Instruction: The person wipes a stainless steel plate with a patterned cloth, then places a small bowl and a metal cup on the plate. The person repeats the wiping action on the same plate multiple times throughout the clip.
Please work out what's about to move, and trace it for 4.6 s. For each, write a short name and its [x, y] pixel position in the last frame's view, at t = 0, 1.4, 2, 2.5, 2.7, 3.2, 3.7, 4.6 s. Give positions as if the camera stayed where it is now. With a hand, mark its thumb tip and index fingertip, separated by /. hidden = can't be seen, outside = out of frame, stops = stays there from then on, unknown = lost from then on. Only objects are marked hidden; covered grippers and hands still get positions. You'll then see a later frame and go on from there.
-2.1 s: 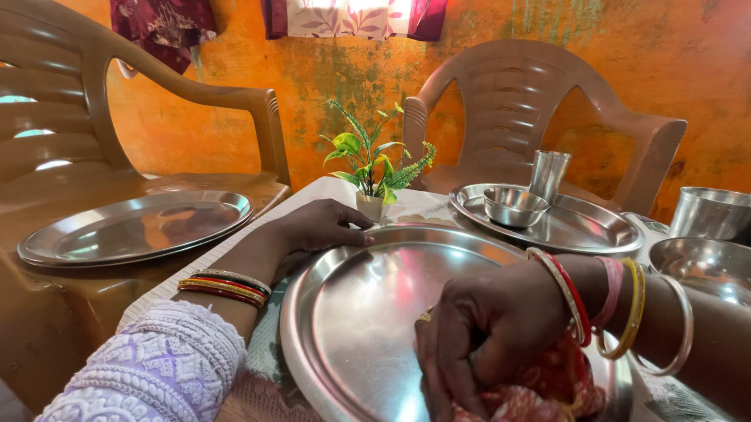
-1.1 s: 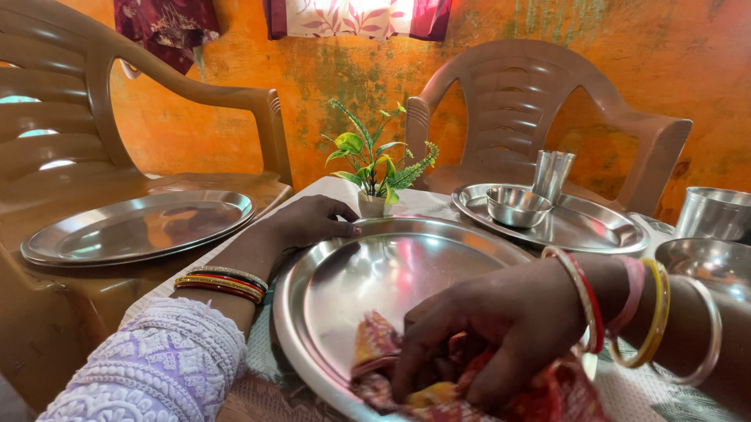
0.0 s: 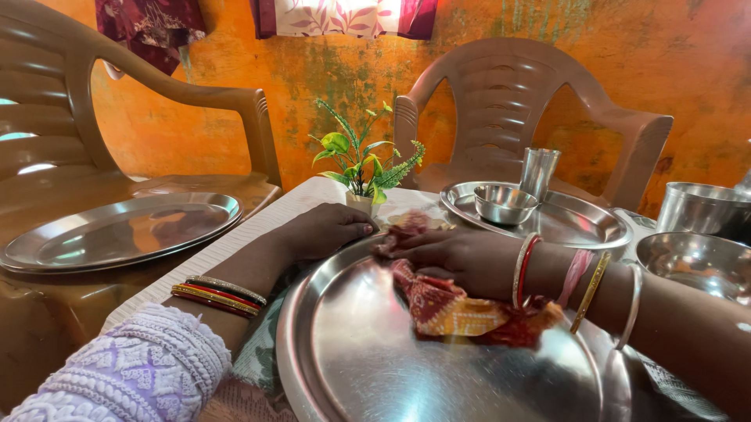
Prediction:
large round steel plate: [452, 346] [417, 313] [418, 333] [430, 341] [419, 343] [500, 365] [500, 366] [525, 369]
red patterned cloth: [464, 305] [526, 297] [417, 381] [485, 318] [378, 377] [477, 289] [508, 302] [537, 298]
left hand: [366, 231]/[372, 230] [342, 230]/[330, 223] [354, 232]/[353, 226] [357, 233]/[355, 228] [360, 232]/[360, 230] [376, 247]/[372, 252] [391, 272]/[366, 271] [399, 267]/[375, 276]
right hand: [424, 276]/[394, 260] [493, 286]/[463, 257] [381, 369]/[331, 363] [433, 283]/[401, 258] [383, 384]/[325, 375] [432, 268]/[409, 231] [468, 266]/[472, 252] [490, 270]/[489, 249]

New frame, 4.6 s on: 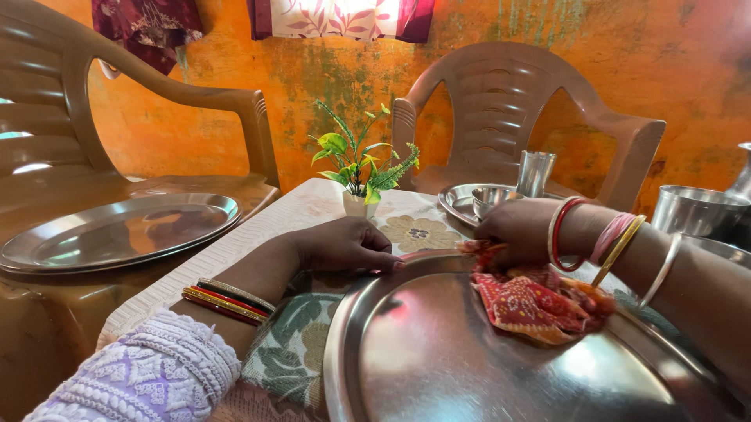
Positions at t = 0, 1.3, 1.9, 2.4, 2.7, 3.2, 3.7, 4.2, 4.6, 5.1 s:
large round steel plate: [522, 369] [505, 367] [487, 379] [510, 370] [497, 379] [510, 370] [505, 373] [491, 377] [495, 366] [481, 376]
red patterned cloth: [534, 299] [505, 296] [473, 318] [513, 300] [479, 312] [509, 302] [516, 308] [485, 313] [511, 306] [487, 315]
right hand: [488, 271]/[487, 250] [458, 268]/[439, 240] [423, 285]/[405, 254] [463, 271]/[459, 248] [436, 279]/[411, 253] [462, 272]/[451, 246] [474, 272]/[485, 251] [433, 273]/[423, 249] [468, 272]/[454, 245] [433, 282]/[409, 251]

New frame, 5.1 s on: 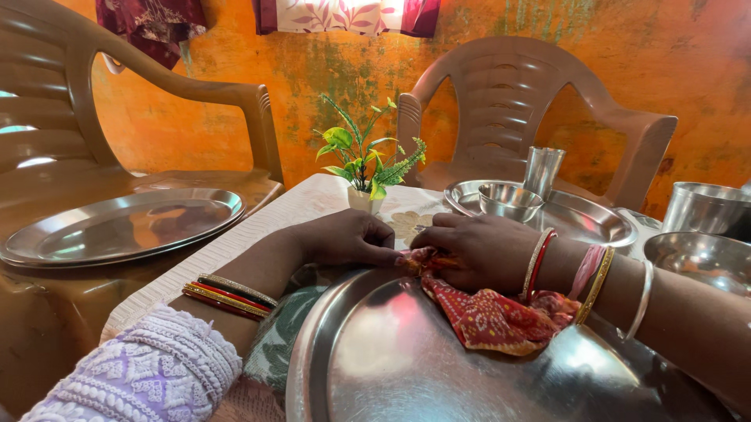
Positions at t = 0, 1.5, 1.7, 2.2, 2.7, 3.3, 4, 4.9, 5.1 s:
large round steel plate: [487, 375] [466, 348] [457, 347] [472, 351] [469, 342] [460, 334] [448, 332] [444, 318] [442, 317]
red patterned cloth: [493, 314] [502, 331] [437, 388] [456, 316] [494, 338] [461, 388] [415, 374] [431, 370] [530, 375]
left hand: [401, 263]/[374, 264] [378, 245]/[363, 250] [376, 243]/[363, 248] [378, 242]/[362, 250] [372, 241]/[358, 248] [367, 235]/[353, 238] [367, 234]/[352, 241] [359, 232]/[345, 237] [357, 229]/[345, 235]
right hand: [439, 280]/[415, 249] [458, 289]/[443, 259] [407, 372]/[363, 344] [413, 284]/[385, 259] [481, 314]/[445, 332] [425, 363]/[411, 345] [402, 356]/[350, 335] outside/[391, 388] outside/[506, 398]

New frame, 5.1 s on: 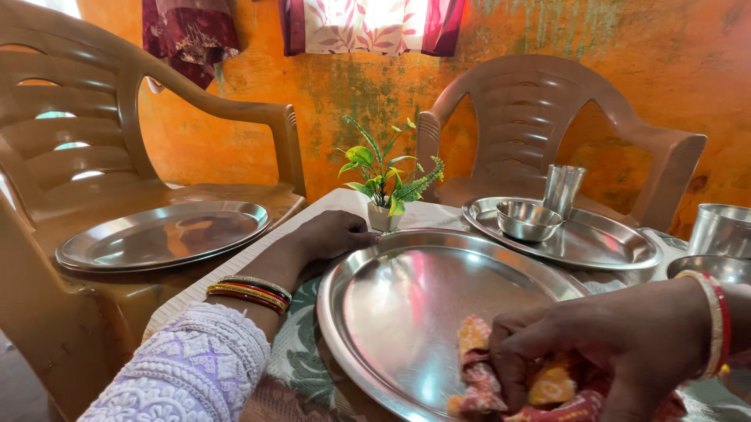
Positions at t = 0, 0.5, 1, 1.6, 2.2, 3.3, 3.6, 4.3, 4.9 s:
large round steel plate: [460, 328] [456, 339] [471, 222] [551, 180] [552, 169] [512, 175] [484, 170] [492, 192] [500, 202]
red patterned cloth: [546, 387] [538, 393] [679, 178] [709, 92] [697, 92] [640, 134] [629, 175] [515, 215] [567, 295]
left hand: [376, 239]/[364, 245] [389, 236]/[382, 230] [395, 190]/[397, 199] [581, 16]/[538, 60] [479, 100]/[456, 156] [383, 138]/[402, 171] [349, 157]/[380, 155] [387, 167]/[409, 190] [392, 156]/[418, 175]
right hand: outside/[522, 408] outside/[556, 420] [615, 177]/[603, 138] outside [694, 29]/[684, 23] [665, 30]/[669, 60] [666, 101]/[629, 100] [511, 160]/[522, 100] [442, 267]/[430, 251]

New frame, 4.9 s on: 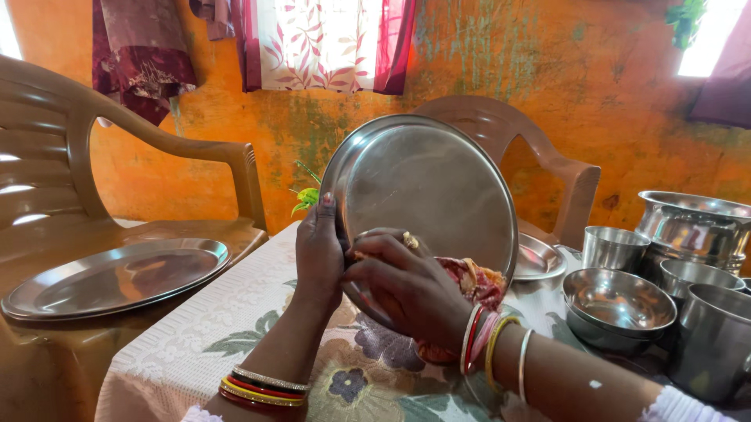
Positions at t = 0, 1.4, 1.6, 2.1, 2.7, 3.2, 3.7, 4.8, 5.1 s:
large round steel plate: [419, 225] [327, 158] [370, 184] [376, 270] [348, 301] [357, 328] [354, 316] stops
red patterned cloth: [464, 299] [498, 293] [494, 281] [496, 284] [476, 296] [537, 342] [490, 319] stops
small steel bowl: [618, 301] [618, 301] [618, 301] [618, 301] [618, 301] [618, 301] [574, 277] [429, 292] [429, 292]
tall steel cup: [613, 250] [613, 250] [613, 250] [613, 250] [613, 250] [613, 250] [613, 250] [596, 257] [589, 236]
left hand: [326, 191]/[349, 206] [291, 191]/[284, 181] [338, 227]/[324, 217] [391, 312]/[393, 300] [402, 372]/[415, 327] [299, 274]/[285, 266] [303, 267]/[300, 257] [307, 267]/[304, 262] [308, 268]/[306, 263]
right hand: [367, 283]/[355, 270] [414, 335]/[403, 322] [413, 326]/[395, 313] [427, 324]/[403, 303] [454, 246]/[448, 244] [503, 334]/[508, 324] [566, 288]/[578, 288] [570, 243]/[596, 228] [577, 215]/[588, 210]

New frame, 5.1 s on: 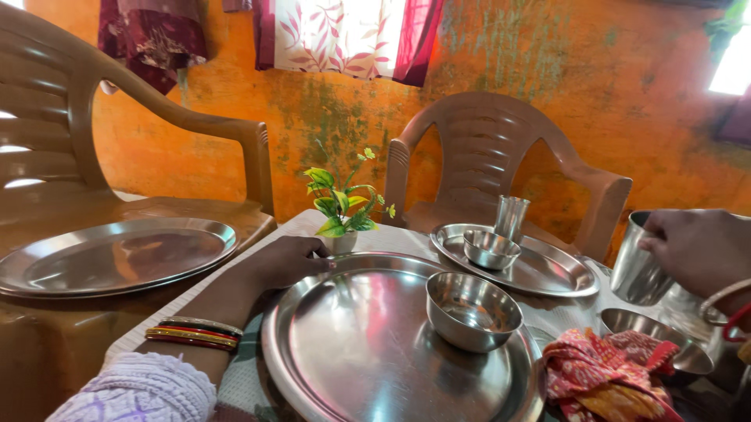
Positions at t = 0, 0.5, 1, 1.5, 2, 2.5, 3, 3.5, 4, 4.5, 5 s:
large round steel plate: [399, 342] [399, 342] [399, 342] [399, 342] [399, 319] [346, 282] [307, 265] stops
small steel bowl: [472, 312] [472, 312] [472, 312] [472, 312] [472, 312] [397, 272] [345, 255] [345, 255] [345, 255] [345, 255] [312, 261]
tall steel cup: [644, 260] [405, 239] [370, 257] [370, 257] [370, 257] [328, 218] [309, 198] stops
small potted artificial plant: [341, 211] [341, 211] [341, 211] [341, 211] [335, 196] [284, 156] [275, 132] [472, 197] [526, 268] [517, 264] [517, 264]
left hand: [331, 267]/[327, 261] [339, 269]/[332, 264] [327, 252]/[317, 253] [327, 256]/[307, 218] [343, 239]/[326, 219] [301, 191]/[280, 183] [300, 166]/[273, 153] [471, 243]/[450, 229] [500, 309]/[509, 284] [330, 210]/[332, 211] [296, 242]/[306, 232]
right hand: [635, 236]/[647, 231] [426, 219]/[423, 209] [424, 214]/[413, 192] [528, 307]/[505, 297] [493, 297]/[486, 287] [435, 270]/[438, 260] [440, 273]/[444, 262] [502, 348]/[491, 335] [494, 346]/[490, 335] [437, 342]/[441, 338] [424, 340]/[427, 334]

